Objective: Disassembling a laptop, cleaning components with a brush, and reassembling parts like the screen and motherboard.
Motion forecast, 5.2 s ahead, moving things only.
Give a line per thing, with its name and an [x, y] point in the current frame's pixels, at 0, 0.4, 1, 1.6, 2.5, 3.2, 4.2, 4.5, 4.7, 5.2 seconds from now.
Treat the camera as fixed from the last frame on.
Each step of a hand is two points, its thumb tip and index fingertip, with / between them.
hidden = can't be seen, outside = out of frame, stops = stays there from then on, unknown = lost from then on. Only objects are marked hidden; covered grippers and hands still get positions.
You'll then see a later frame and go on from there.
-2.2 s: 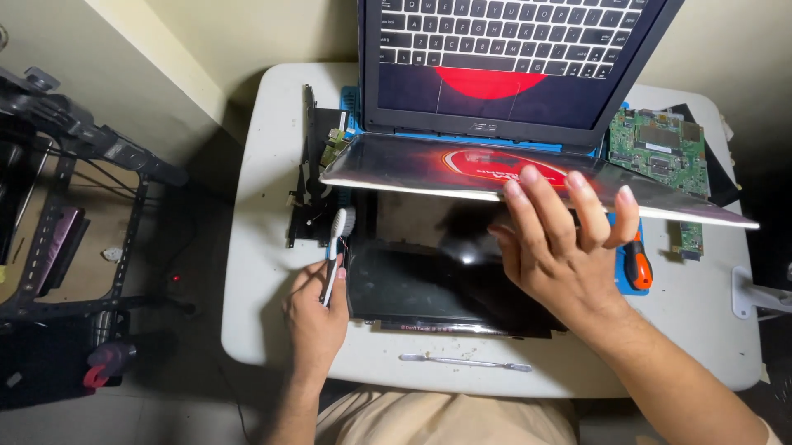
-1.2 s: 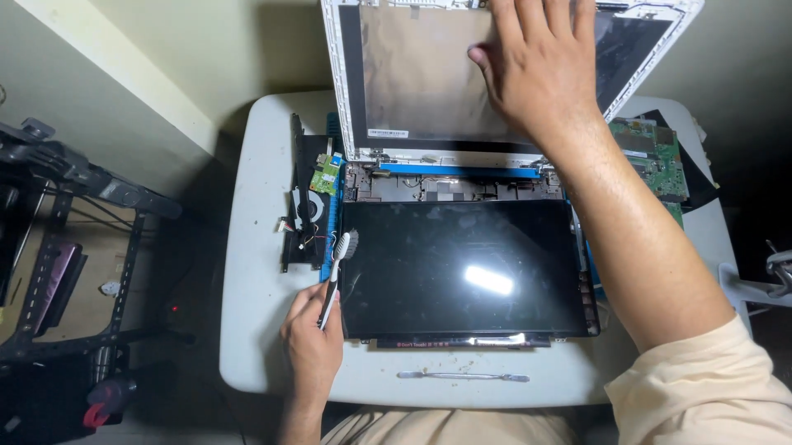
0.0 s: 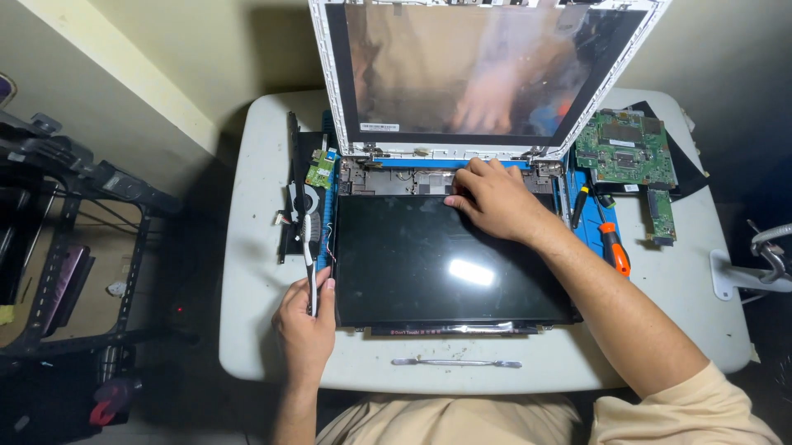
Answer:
black and white toothbrush: [308, 257] [267, 268] [309, 309] [360, 340] [369, 324] [354, 232] [376, 198] [434, 272] [378, 204] [451, 246]
laptop LCD panel: [448, 262] [440, 263] [435, 236] [465, 263] [479, 255] [465, 266] [442, 306] [438, 310] [432, 310] [437, 269]
left hand: [328, 283]/[329, 271] [310, 285]/[317, 272] [383, 322]/[389, 322] [337, 342]/[331, 337] [346, 323]/[323, 332] [333, 248]/[322, 239] [355, 213]/[350, 198] [416, 277]/[415, 269] [360, 218]/[355, 204] [433, 257]/[433, 240]
right hand: [446, 199]/[460, 195] [461, 193]/[476, 204] [527, 235]/[523, 253] [515, 270]/[503, 250] [530, 261]/[519, 242] [517, 266]/[503, 246] [476, 312]/[462, 306] [472, 315]/[455, 308] [466, 314]/[455, 311] [469, 265]/[457, 248]

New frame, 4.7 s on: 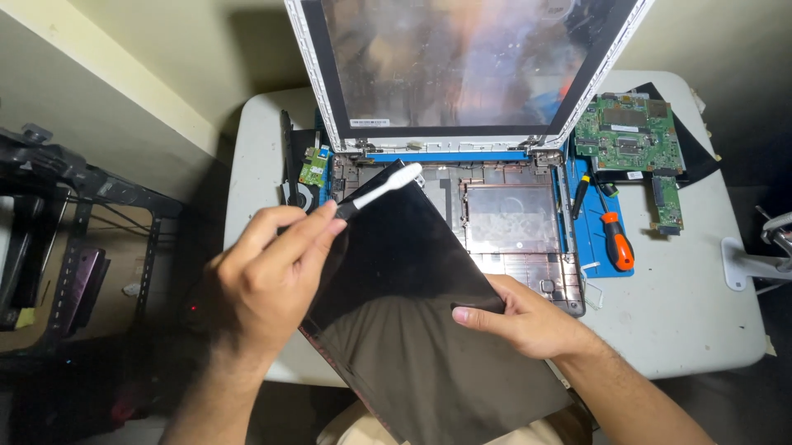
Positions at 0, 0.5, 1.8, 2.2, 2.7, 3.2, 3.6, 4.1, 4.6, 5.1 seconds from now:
black and white toothbrush: [356, 204] [435, 245] [180, 185] [203, 180] [408, 194] [426, 215] [388, 174] [375, 156] [406, 198] [456, 320]
laptop LCD panel: [415, 311] [417, 270] [348, 258] [378, 246] [392, 251] [396, 248] [389, 252] [389, 253] [393, 236] [403, 206]
left hand: [340, 219]/[331, 205] [417, 256]/[416, 239] [247, 250]/[267, 212] [257, 200]/[263, 202] [377, 208]/[393, 194] [389, 219]/[415, 215] [359, 184]/[375, 177] [349, 171]/[363, 161] [377, 212]/[394, 202] [410, 316]/[456, 312]
right hand: [456, 313]/[446, 310] [459, 262]/[448, 245] [456, 228]/[442, 174] [446, 234]/[447, 236] [439, 249]/[431, 247] [444, 243]/[436, 243] [448, 251]/[445, 254] [448, 243]/[442, 244] [457, 231]/[453, 231] [486, 197]/[466, 198]

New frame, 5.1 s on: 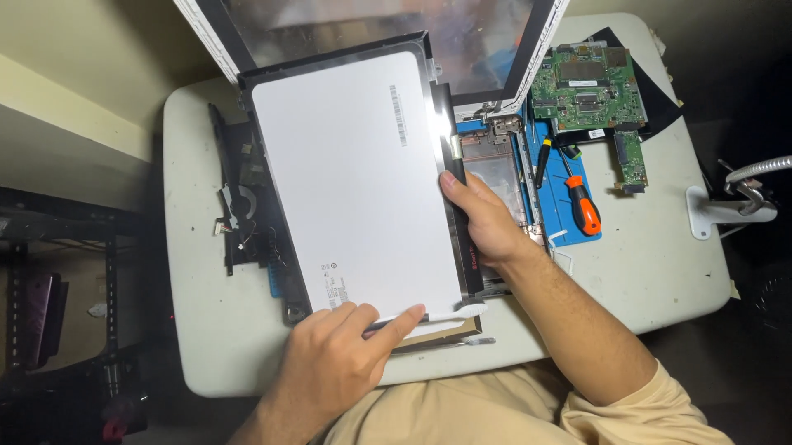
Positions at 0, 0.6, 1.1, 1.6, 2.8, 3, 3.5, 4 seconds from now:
black and white toothbrush: [423, 319] [369, 245] [323, 305] [314, 358] [423, 323] [397, 275] [304, 202] [328, 204]
laptop LCD panel: [359, 198] [355, 221] [381, 201] [390, 188] [357, 216] [355, 231] [349, 260] [345, 272]
left hand: [374, 320]/[422, 311] [325, 252]/[353, 243] [267, 314]/[307, 301] [272, 360]/[303, 350] [374, 324]/[413, 317] [369, 280]/[386, 269] [281, 209]/[291, 203] [300, 220]/[314, 220]
right hand: [445, 178]/[427, 179] [444, 191]/[419, 188] [468, 173]/[444, 180] [480, 165]/[461, 171] [438, 192]/[416, 192] [444, 193]/[410, 200] [424, 219]/[394, 235] [413, 226]/[395, 256]

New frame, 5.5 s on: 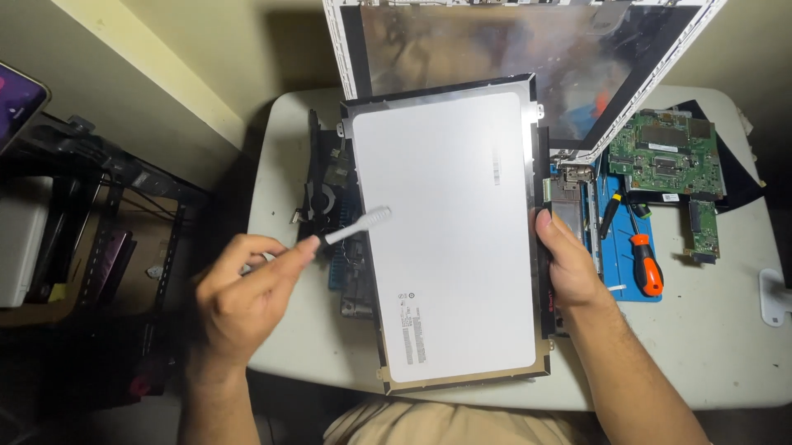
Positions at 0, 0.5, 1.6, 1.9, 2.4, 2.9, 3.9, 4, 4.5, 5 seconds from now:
black and white toothbrush: [328, 239] [392, 353] [335, 210] [431, 277] [395, 182] [304, 175] [412, 303] [357, 233] [343, 259] [352, 334]
laptop LCD panel: [448, 235] [464, 214] [439, 240] [443, 237] [428, 261] [433, 259] [459, 240] [458, 239] [456, 240] [473, 221]
left hand: [307, 250]/[313, 245] [362, 358]/[381, 347] [310, 227]/[317, 219] [412, 285]/[422, 277] [365, 196]/[380, 188] [283, 197]/[292, 188] [385, 309]/[400, 293] [335, 249]/[342, 233] [322, 273]/[331, 261] [328, 342]/[345, 327]
right hand: [545, 215]/[513, 219] [559, 203]/[528, 205] [538, 220]/[511, 226] [539, 215]/[507, 210] [511, 235]/[477, 230] [523, 219]/[500, 233] [553, 209]/[516, 212] [546, 214]/[509, 216] [552, 212]/[520, 224] [574, 203]/[535, 204]

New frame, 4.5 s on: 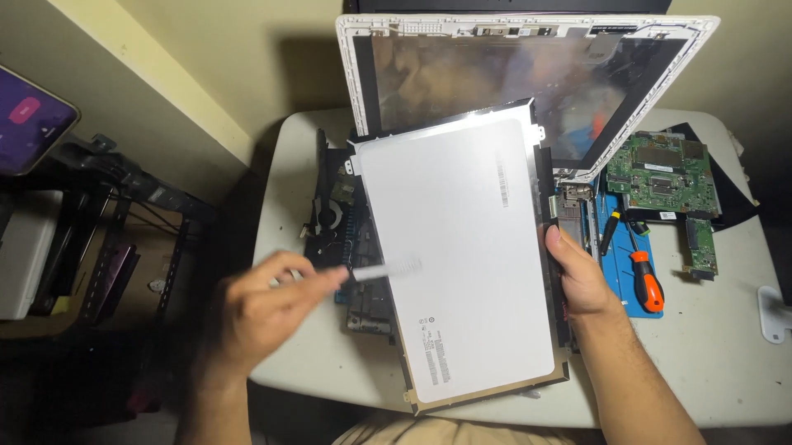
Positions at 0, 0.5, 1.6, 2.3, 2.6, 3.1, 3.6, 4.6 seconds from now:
black and white toothbrush: [353, 273] [360, 348] hidden outside outside outside [318, 21] [324, 71]
laptop LCD panel: [460, 257] [477, 239] [372, 241] outside outside outside outside hidden
left hand: [332, 287]/[342, 275] [336, 355]/[353, 341] unknown
right hand: [553, 231]/[522, 242] [575, 222]/[536, 223] [404, 315]/[368, 309] outside/[755, 25] outside outside [625, 58]/[634, 47] [616, 120]/[614, 119]

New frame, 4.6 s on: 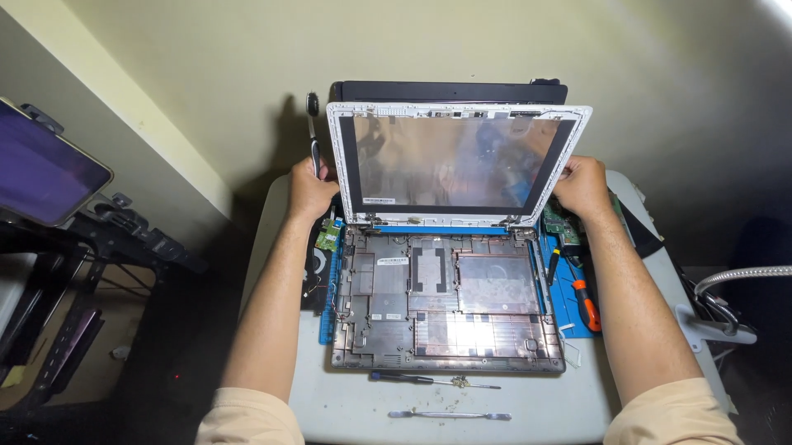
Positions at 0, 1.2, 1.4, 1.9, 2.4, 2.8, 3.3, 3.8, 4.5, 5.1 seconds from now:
black and white toothbrush: [313, 138] [411, 320] [425, 349] [421, 349] [421, 349] [422, 343] [423, 339] [422, 340] [431, 375] [463, 403]
green motherboard: [563, 226] [563, 226] [563, 226] [563, 226] [563, 226] [563, 226] [563, 226] [581, 209] [587, 216] [542, 223]
left hand: [341, 179]/[327, 180] [405, 303]/[393, 305] [416, 330]/[410, 307] [413, 345]/[409, 308] [414, 347]/[409, 309] [414, 335]/[410, 307] [414, 331]/[409, 314] [413, 334]/[408, 316] [442, 385]/[413, 350] [422, 407]/[445, 387]
right hand: [548, 174]/[546, 173] [538, 174]/[551, 155] [459, 200]/[463, 147] [452, 197]/[444, 128] [450, 196]/[445, 126] [595, 207]/[614, 194] [604, 257]/[644, 258] [609, 255]/[630, 266] [634, 282]/[643, 285] [604, 303]/[617, 297]

